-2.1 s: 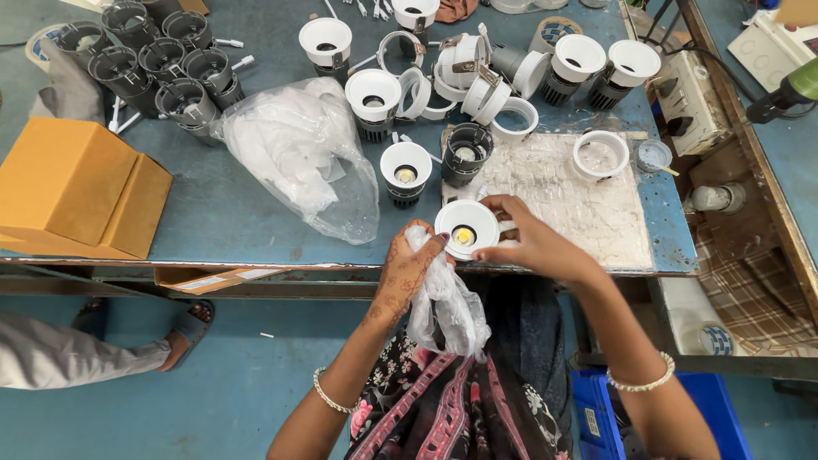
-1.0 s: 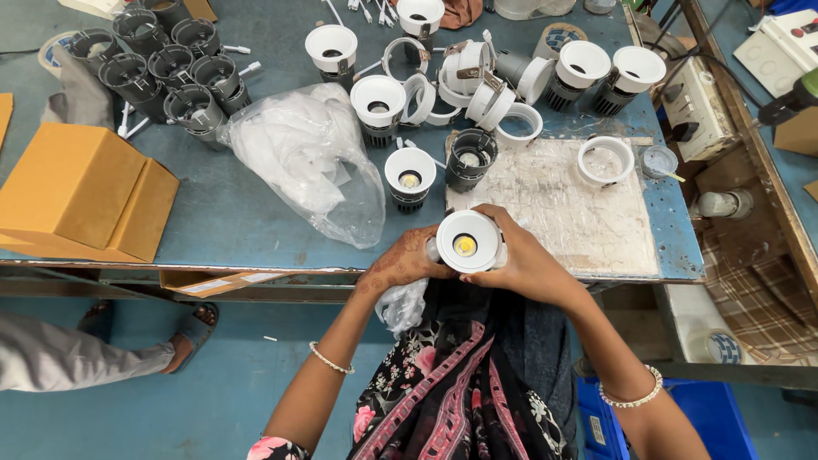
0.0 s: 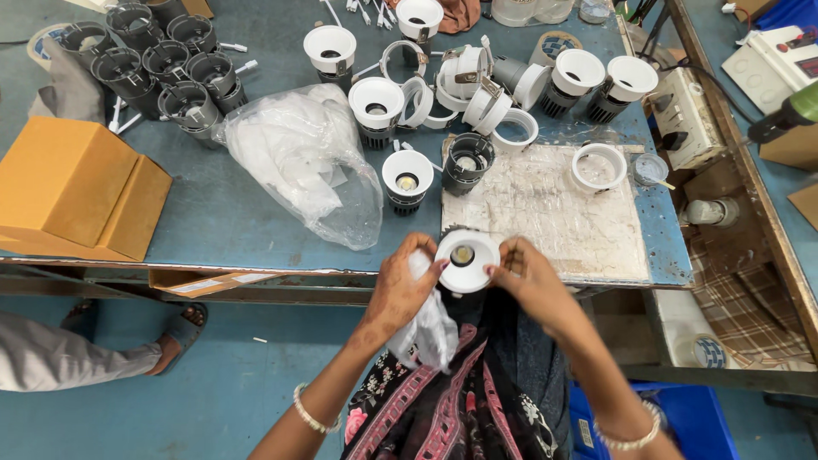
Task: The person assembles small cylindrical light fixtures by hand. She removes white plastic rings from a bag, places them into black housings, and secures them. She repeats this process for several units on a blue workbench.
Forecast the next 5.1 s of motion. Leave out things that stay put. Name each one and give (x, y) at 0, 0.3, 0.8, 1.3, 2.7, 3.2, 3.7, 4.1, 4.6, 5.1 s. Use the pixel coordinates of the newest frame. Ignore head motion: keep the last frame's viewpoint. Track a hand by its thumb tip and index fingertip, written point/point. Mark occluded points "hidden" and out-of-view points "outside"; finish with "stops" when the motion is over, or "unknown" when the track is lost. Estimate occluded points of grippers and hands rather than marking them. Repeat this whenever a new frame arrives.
grey spotlight fixture with white rim: (465, 262) (462, 277) (461, 280) (461, 281) (468, 276) (480, 284) (529, 288) (525, 263) outside (291, 29)
crumpled bunch of plastic wrappers: (428, 326) (437, 354) (431, 353) (431, 319) (438, 349) (312, 272) (288, 247) (295, 247) (305, 246) (306, 250)
left hand: (446, 262)/(432, 251) (442, 299)/(429, 299) (441, 302)/(429, 296) (437, 304)/(442, 289) (448, 300)/(435, 294) (278, 234)/(268, 235) (264, 195)/(256, 201) (269, 195)/(263, 199) (277, 197)/(273, 204) (278, 204)/(274, 209)
right hand: (488, 269)/(496, 261) (479, 308)/(490, 302) (475, 311)/(487, 304) (480, 308)/(488, 301) (478, 301)/(488, 302) (494, 304)/(502, 293) (537, 292)/(552, 294) (526, 250)/(543, 241) outside (283, 11)/(299, 14)

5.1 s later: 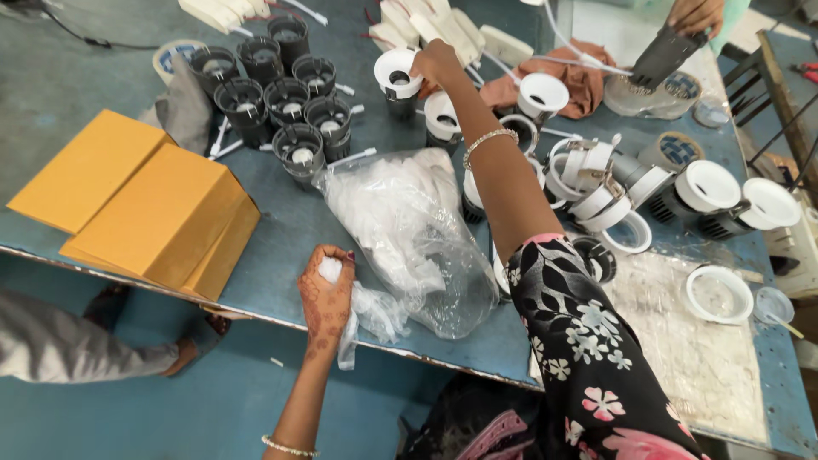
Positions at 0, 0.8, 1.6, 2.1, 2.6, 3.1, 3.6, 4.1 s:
grey spotlight fixture with white rim: (400, 82) (428, 115) stops
grey spotlight fixture with white rim: (514, 278) (514, 278) (514, 278) (778, 363) outside (735, 407) (643, 386) (640, 398)
black cylindrical housing: (594, 261) (572, 266) (666, 335) stops
white trim ring with clips: (625, 231) (625, 231) (625, 231) (625, 231) (601, 234) (581, 311) (568, 352) (569, 374)
crumpled bunch of plastic wrappers: (369, 310) (401, 350) (494, 392) (528, 321) (560, 274) (520, 370) (521, 423) (518, 429)
left hand: (352, 256)/(346, 259) (365, 291)/(360, 293) (492, 315)/(464, 281) (571, 247)/(554, 235) (598, 227)/(572, 218) (555, 296)/(557, 267) (551, 341)/(549, 314) (550, 354)/(554, 327)
right hand: (399, 64)/(411, 69) (539, 268)/(581, 228) (484, 291)/(544, 233) (801, 382)/(778, 326) outside (778, 401)/(736, 351) (612, 372)/(664, 336) (612, 415)/(622, 322)

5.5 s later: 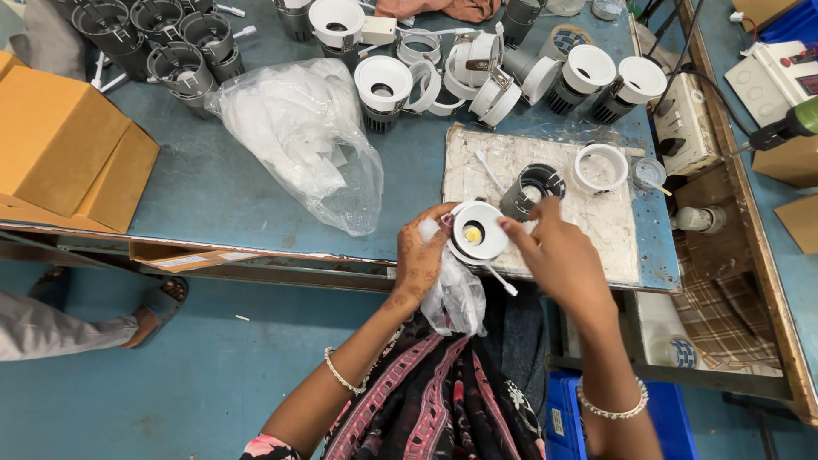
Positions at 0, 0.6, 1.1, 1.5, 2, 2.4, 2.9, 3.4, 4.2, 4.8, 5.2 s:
grey spotlight fixture with white rim: (478, 233) (477, 227) (469, 232) (465, 237) (464, 236) (462, 237) (460, 242) (465, 238) (450, 231) outside (504, 21)
white trim ring with clips: (472, 240) (475, 234) (469, 238) (465, 240) (464, 240) (462, 239) (458, 249) (465, 236) (450, 230) outside (504, 18)
crumpled bunch of plastic wrappers: (452, 294) (431, 286) (425, 291) (436, 306) (454, 315) (436, 301) (433, 300) (436, 294) (408, 297) (406, 280) (405, 283)
left hand: (453, 220)/(458, 208) (456, 218)/(447, 216) (448, 231)/(437, 217) (447, 244)/(430, 240) (451, 254)/(433, 246) (449, 250)/(436, 232) (449, 259)/(432, 247) (454, 237)/(438, 227) (425, 226)/(414, 235) (421, 219)/(405, 231) (420, 218)/(404, 232)
right hand: (501, 230)/(530, 227) (500, 230)/(505, 237) (484, 250)/(498, 240) (482, 253)/(495, 250) (472, 262)/(486, 258) (482, 255)/(493, 245) (470, 265)/(480, 257) (483, 245)/(492, 239) (468, 223)/(485, 245) outside outside/(514, 32)

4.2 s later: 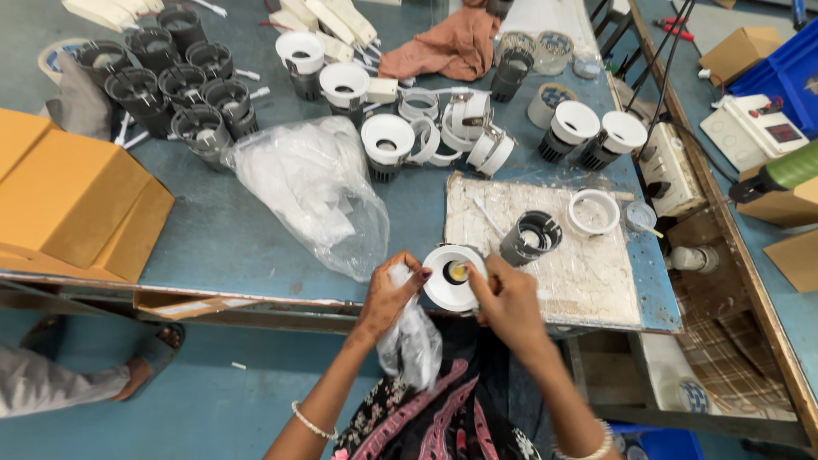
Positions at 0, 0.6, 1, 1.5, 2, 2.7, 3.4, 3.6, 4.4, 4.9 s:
grey spotlight fixture with white rim: (452, 276) (513, 60) (495, 81) (494, 80) (494, 80) (494, 80) (494, 80) (494, 80) hidden hidden
white trim ring with clips: (452, 275) (514, 56) (495, 79) (494, 78) (494, 78) (494, 78) (494, 78) (494, 78) hidden hidden
crumpled bunch of plastic wrappers: (412, 342) (410, 325) (408, 328) (418, 315) (382, 300) (322, 267) (332, 261) (333, 255) (342, 255) (402, 298)
white plastic reflector ring: hidden hidden hidden hidden hidden hidden hidden hidden (430, 243) (452, 237)
white plastic reflector ring in wrapper: hidden hidden hidden hidden hidden hidden hidden hidden (413, 253) (428, 231)
small clear plastic wrapper: hidden hidden hidden hidden hidden hidden hidden hidden (433, 243) (455, 238)
left hand: (428, 271)/(417, 280) (423, 264)/(408, 275) (422, 263)/(407, 276) (401, 265)/(412, 268) (411, 278)/(419, 281) (347, 239)/(336, 262) (357, 242)/(345, 260) (356, 241)/(343, 235) (361, 244)/(328, 220) (432, 286)/(425, 269)
right hand: (469, 268)/(487, 289) (527, 34)/(527, 53) (507, 64)/(504, 90) (410, 345)/(403, 301) (396, 292)/(398, 254) (339, 177)/(341, 156) (303, 172)/(312, 113) (297, 174)/(297, 119) (440, 244)/(437, 224) (464, 229)/(468, 219)

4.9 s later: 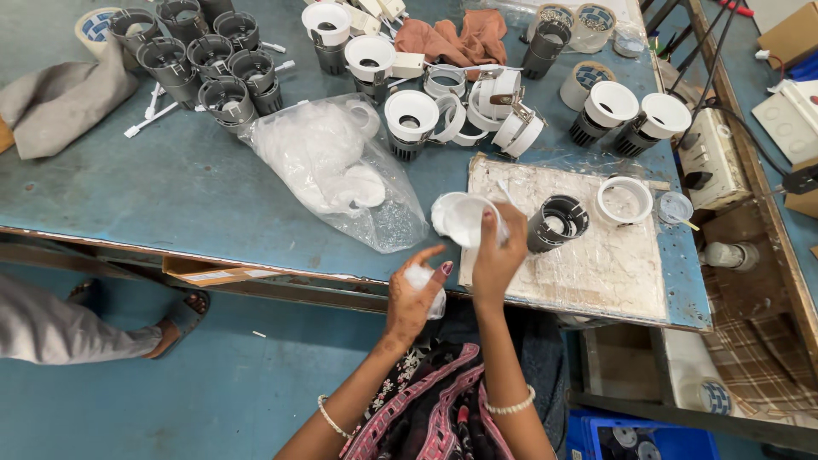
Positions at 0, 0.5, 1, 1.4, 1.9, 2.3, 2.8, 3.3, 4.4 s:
crumpled bunch of plastic wrappers: (421, 279) (425, 294) (440, 308) (450, 312) (443, 305) (440, 303) (445, 301) (427, 296) (421, 303)
white plastic reflector ring: (474, 220) (468, 324) (475, 344) (485, 344) (478, 338) (473, 328) (473, 313) (464, 313) (483, 334)
small clear plastic wrapper: (477, 221) (468, 330) (476, 350) (489, 351) (483, 346) (482, 329) (482, 327) (469, 331) (488, 344)
left hand: (451, 269)/(445, 251) (457, 309)/(456, 309) (475, 324)/(468, 324) (486, 324)/(473, 332) (482, 324)/(478, 322) (475, 319)/(463, 318) (465, 297)/(449, 295) (455, 309)/(453, 296) (464, 302)/(468, 296)
right hand: (487, 212)/(492, 203) (503, 320)/(472, 296) (508, 355)/(472, 310) (516, 346)/(484, 306) (502, 343)/(485, 324) (510, 326)/(502, 317) (502, 346)/(498, 347) (491, 334)/(489, 312) (489, 334)/(486, 325)

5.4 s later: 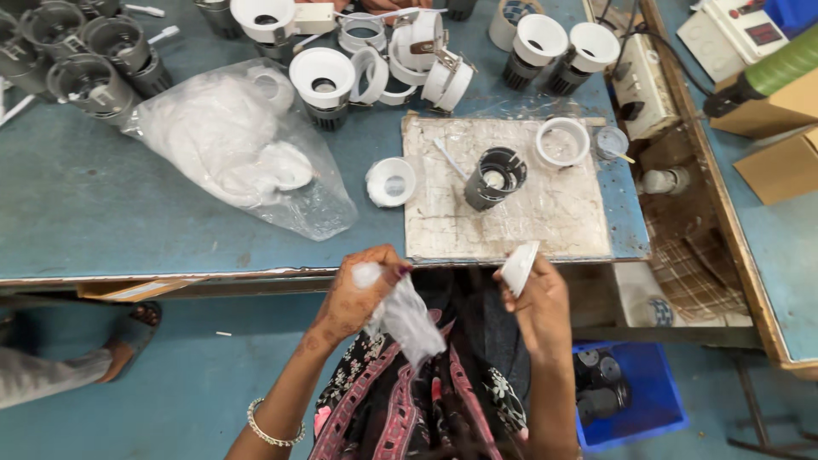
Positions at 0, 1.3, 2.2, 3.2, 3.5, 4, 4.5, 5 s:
black cylindrical housing: (495, 178) (495, 178) (495, 178) (490, 180) (470, 213) stops
crumpled bunch of plastic wrappers: (367, 275) (416, 297) (398, 269) (468, 232) (422, 252) stops
white plastic reflector ring: (519, 267) (455, 275) (457, 268) (530, 170) (516, 194) (484, 205) stops
small clear plastic wrapper: (408, 319) (444, 338) (457, 314) (466, 252) (418, 263) (424, 263) stops
left hand: (412, 265)/(400, 279) (455, 297)/(452, 286) (434, 262)/(449, 264) (506, 212)/(472, 165) (456, 246)/(462, 195) (460, 247)/(473, 198) stops
right hand: (518, 269)/(511, 255) (489, 269)/(470, 262) (469, 282)/(471, 268) (536, 172)/(532, 165) (521, 211)/(521, 196) (496, 239)/(480, 216) stops

